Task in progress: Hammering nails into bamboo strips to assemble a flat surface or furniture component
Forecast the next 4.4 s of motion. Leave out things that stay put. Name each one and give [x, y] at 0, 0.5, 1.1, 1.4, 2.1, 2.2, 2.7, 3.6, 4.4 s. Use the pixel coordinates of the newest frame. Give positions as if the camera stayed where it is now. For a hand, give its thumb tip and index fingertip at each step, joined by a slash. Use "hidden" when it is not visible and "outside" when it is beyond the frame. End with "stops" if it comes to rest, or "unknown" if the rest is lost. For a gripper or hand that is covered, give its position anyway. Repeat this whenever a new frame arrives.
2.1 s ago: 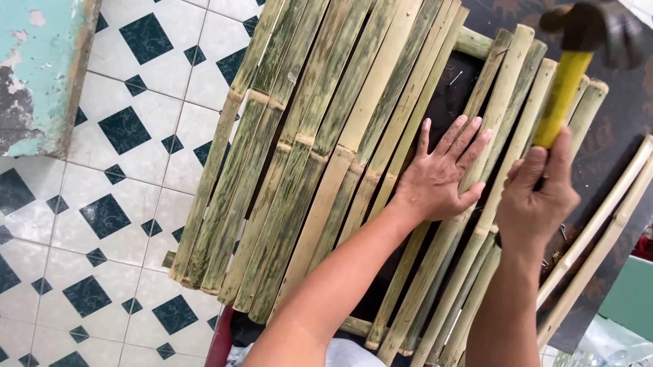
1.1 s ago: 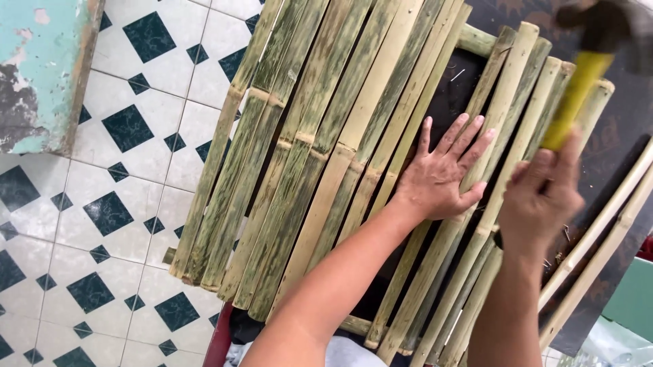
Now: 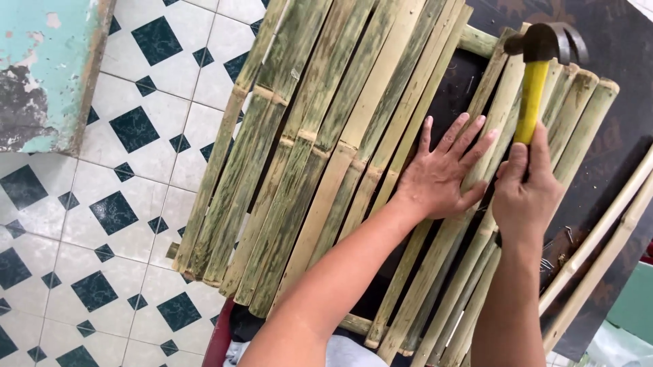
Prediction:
claw hammer with yellow handle: [531, 108] [532, 108] [555, 110] [536, 109] [541, 107] [551, 112] [546, 103] [530, 95] [592, 113]
left hand: [490, 185]/[492, 131] [488, 186]/[494, 133] [486, 186]/[493, 132] [488, 184]/[494, 132] [491, 186]/[499, 132] [488, 184]/[498, 127] [490, 174]/[493, 116] stops
right hand: [522, 148]/[545, 122] [521, 148]/[541, 118] [541, 144]/[562, 115] [523, 143]/[548, 116] [534, 144]/[553, 114] [539, 146]/[562, 118] [533, 142]/[558, 116] [520, 136]/[546, 106] [559, 148]/[595, 120]

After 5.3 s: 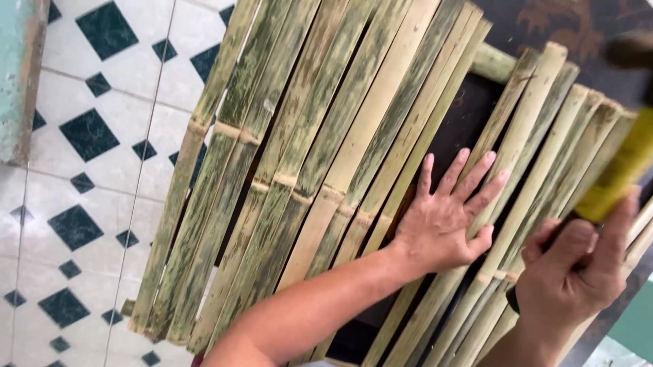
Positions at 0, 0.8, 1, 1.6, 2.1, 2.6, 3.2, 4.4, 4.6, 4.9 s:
claw hammer with yellow handle: [614, 181] [569, 159] [619, 176] [553, 156] [561, 156] [562, 161] [609, 186] [597, 173] [565, 167] [569, 157]
left hand: [493, 230]/[504, 167] [497, 231]/[507, 169] [493, 231]/[506, 170] [496, 227]/[507, 169] [496, 230]/[507, 170] [538, 147]/[547, 84] [514, 25]/outside [503, 29]/outside [507, 32]/[515, 12] [532, 69]/[520, 12]
right hand: [580, 217]/[627, 189] [551, 201]/[589, 170] [578, 217]/[628, 193] [536, 201]/[570, 168] [549, 203]/[590, 172] [545, 205]/[577, 170] [588, 221]/[626, 191] [565, 218]/[609, 192] [549, 209]/[582, 178] [555, 202]/[582, 168]

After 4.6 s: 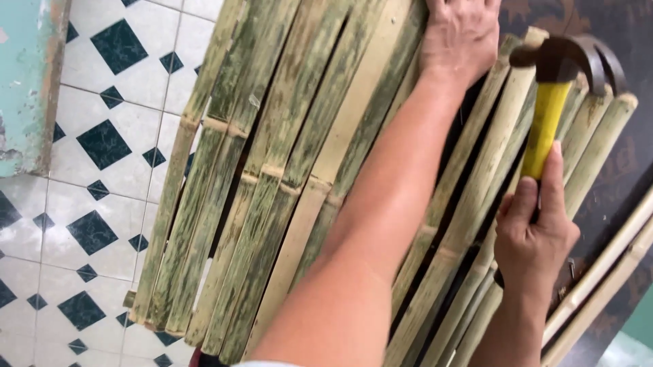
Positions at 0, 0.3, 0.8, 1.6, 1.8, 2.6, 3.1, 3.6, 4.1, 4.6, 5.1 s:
claw hammer with yellow handle: [541, 138] [544, 126] [559, 134] [557, 138] [549, 133] [594, 145] [562, 132] [531, 129] [544, 124] [563, 138] [576, 142]
left hand: [486, 16]/outside [507, 48]/outside [500, 85]/[491, 23] [497, 85]/[489, 23] [501, 86]/[491, 23] [501, 86]/[491, 22] [502, 85]/[493, 21] [499, 84]/[494, 21] [497, 85]/[494, 21] [502, 89]/[493, 23] [502, 90]/[494, 24]
right hand: [529, 181]/[558, 147] [533, 172]/[558, 138] [538, 180]/[574, 146] [532, 187]/[570, 153] [528, 181]/[564, 151] [557, 190]/[603, 170] [535, 181]/[578, 149] [515, 175]/[547, 141] [530, 173]/[564, 139] [539, 186]/[584, 152] [553, 191]/[591, 158]

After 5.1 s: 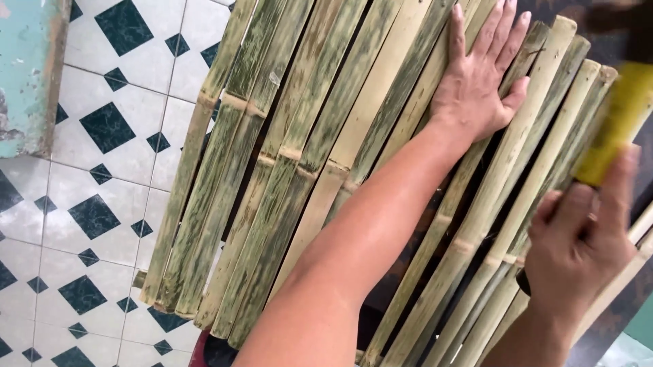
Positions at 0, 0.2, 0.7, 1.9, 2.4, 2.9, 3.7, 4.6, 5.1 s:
claw hammer with yellow handle: [612, 135] [585, 131] [566, 130] [626, 173] [605, 141] [617, 188] [558, 136] [583, 137] [599, 224]
right hand: [583, 185]/[628, 152] [556, 172]/[604, 144] [547, 176]/[585, 143] [593, 199]/[647, 179] [574, 188]/[622, 160] [606, 207]/[579, 225] [541, 178]/[574, 148] [560, 182]/[601, 154] [623, 214]/[569, 237]

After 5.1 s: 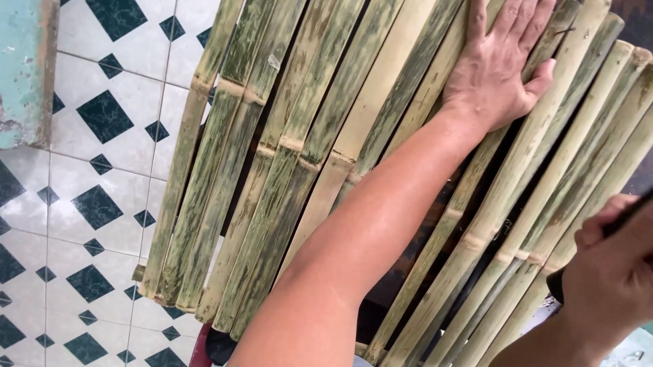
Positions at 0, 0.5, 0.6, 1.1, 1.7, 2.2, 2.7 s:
claw hammer with yellow handle: [627, 216] [624, 120] [619, 121] [637, 171] [613, 126] [627, 160] [610, 125]
right hand: outside/[593, 229] [597, 172]/[648, 138] [591, 174]/[642, 141] [623, 189]/[592, 217] [587, 175]/[632, 143] [606, 188]/[648, 156] [587, 175]/[628, 140]

